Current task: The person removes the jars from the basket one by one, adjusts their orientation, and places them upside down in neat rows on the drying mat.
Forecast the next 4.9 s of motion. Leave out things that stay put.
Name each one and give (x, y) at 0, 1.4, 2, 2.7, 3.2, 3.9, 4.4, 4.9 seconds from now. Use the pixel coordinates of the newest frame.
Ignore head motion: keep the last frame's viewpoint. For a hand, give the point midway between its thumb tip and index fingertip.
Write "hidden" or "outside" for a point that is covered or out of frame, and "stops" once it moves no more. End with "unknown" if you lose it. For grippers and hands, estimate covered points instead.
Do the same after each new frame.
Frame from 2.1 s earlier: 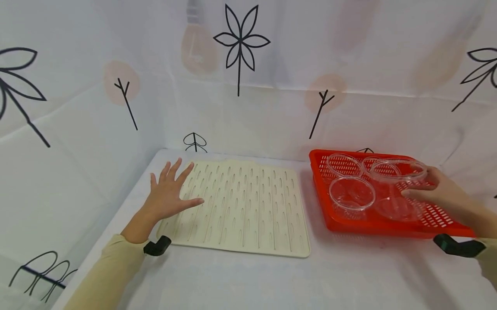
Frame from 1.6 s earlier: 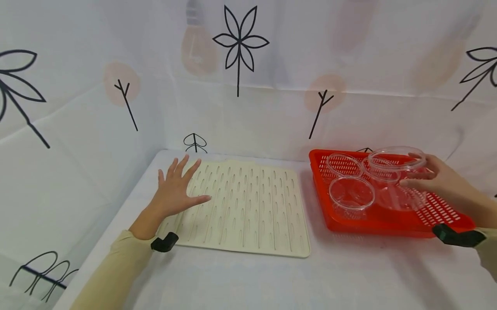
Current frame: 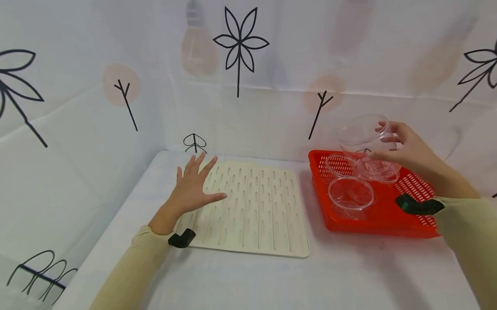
clear plastic jar: (370, 148) (324, 151) (306, 157) (286, 162) (281, 164) (276, 167) (274, 169) (273, 170)
right hand: (381, 142) (333, 145) (316, 151) (296, 160) (289, 165) (282, 169) (281, 172) (279, 174)

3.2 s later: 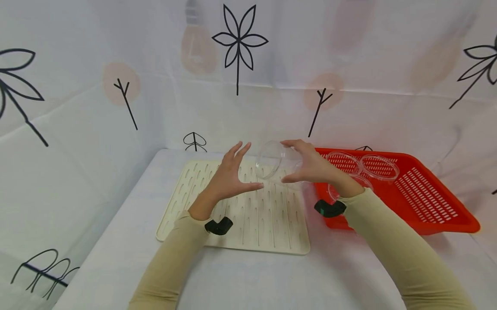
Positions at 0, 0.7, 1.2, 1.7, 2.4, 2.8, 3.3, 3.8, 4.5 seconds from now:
clear plastic jar: (280, 162) (276, 165) (273, 167) (272, 168) (270, 167) (270, 164) (269, 160) (269, 157) (268, 155)
left hand: (263, 164) (272, 163) (275, 165) (274, 168) (267, 165) (263, 164) (260, 161) (256, 159) (256, 159)
right hand: (288, 162) (282, 167) (280, 169) (279, 171) (284, 158) (290, 151) (296, 150) (294, 157) (288, 162)

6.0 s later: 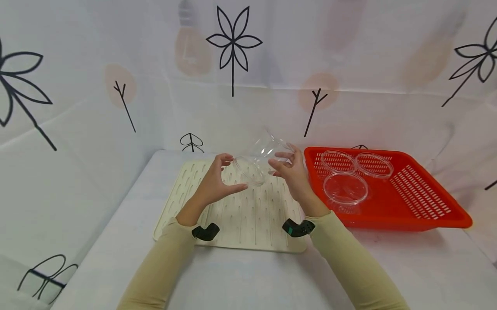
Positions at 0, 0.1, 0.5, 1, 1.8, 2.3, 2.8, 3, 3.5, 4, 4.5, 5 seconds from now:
clear plastic jar: (262, 159) (263, 159) (263, 158) (262, 159) (247, 160) (236, 160) (219, 159) (215, 159) (203, 162) (199, 166) stops
left hand: (246, 171) (242, 175) (234, 187) (215, 197) (184, 215) (181, 221) (180, 224) (180, 224) (175, 226) stops
right hand: (285, 152) (285, 152) (286, 152) (286, 154) (267, 155) (251, 154) (232, 151) (226, 151) (216, 154) (212, 156) (216, 159) (223, 159)

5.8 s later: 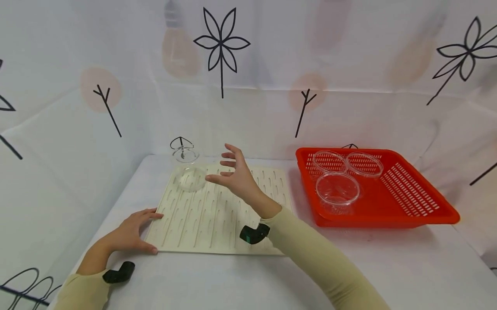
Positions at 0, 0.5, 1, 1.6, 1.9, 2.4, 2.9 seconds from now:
right hand: (223, 160) (237, 149) (258, 139) (287, 132) (299, 133) (324, 134) (351, 133)

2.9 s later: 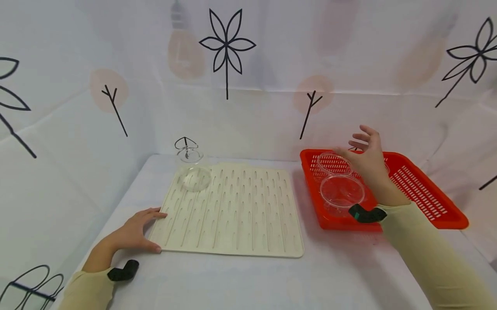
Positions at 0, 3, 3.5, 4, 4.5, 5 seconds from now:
clear plastic jar: hidden hidden hidden (375, 162) (375, 156) (373, 151)

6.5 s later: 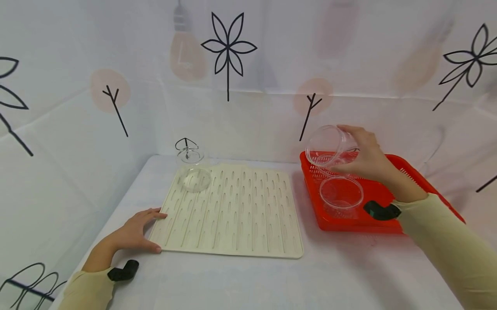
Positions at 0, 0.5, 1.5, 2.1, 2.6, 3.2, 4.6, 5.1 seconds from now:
clear plastic jar: (334, 151) (323, 152) (304, 156) (296, 157) (292, 160) (285, 163) (267, 173) (263, 177)
right hand: (342, 147) (329, 148) (309, 154) (302, 157) (297, 160) (289, 162) (269, 173) (267, 178)

